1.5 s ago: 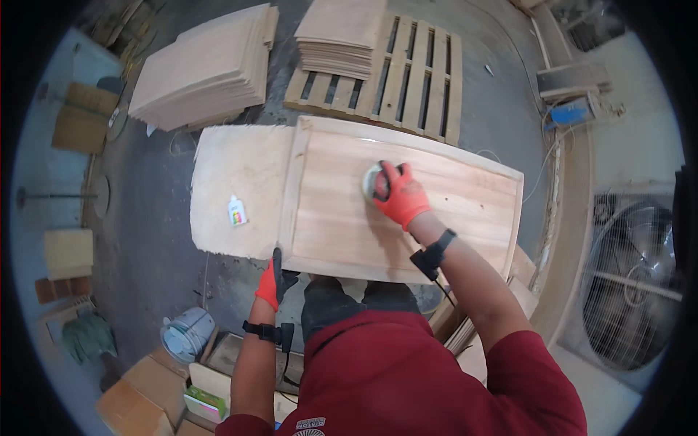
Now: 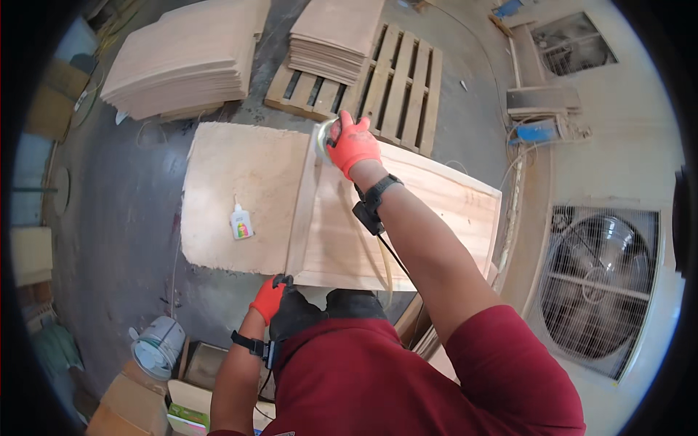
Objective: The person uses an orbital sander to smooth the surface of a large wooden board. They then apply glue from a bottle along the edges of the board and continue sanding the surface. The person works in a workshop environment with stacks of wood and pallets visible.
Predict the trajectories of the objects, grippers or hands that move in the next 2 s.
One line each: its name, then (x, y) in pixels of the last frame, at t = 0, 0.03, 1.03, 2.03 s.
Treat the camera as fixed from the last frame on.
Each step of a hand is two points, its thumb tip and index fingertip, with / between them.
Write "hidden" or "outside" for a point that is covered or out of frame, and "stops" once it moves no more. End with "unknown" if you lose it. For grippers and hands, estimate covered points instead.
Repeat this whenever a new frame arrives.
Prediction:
orbital sander with round pad: (330, 138) (335, 137) (477, 185) (476, 209)
left hand: (285, 282)/(287, 278) (283, 282)/(287, 278) (255, 276)/(254, 279) (248, 274)/(245, 274)
right hand: (334, 145)/(346, 120) (340, 145)/(352, 121) (476, 190)/(489, 179) (474, 215)/(487, 200)

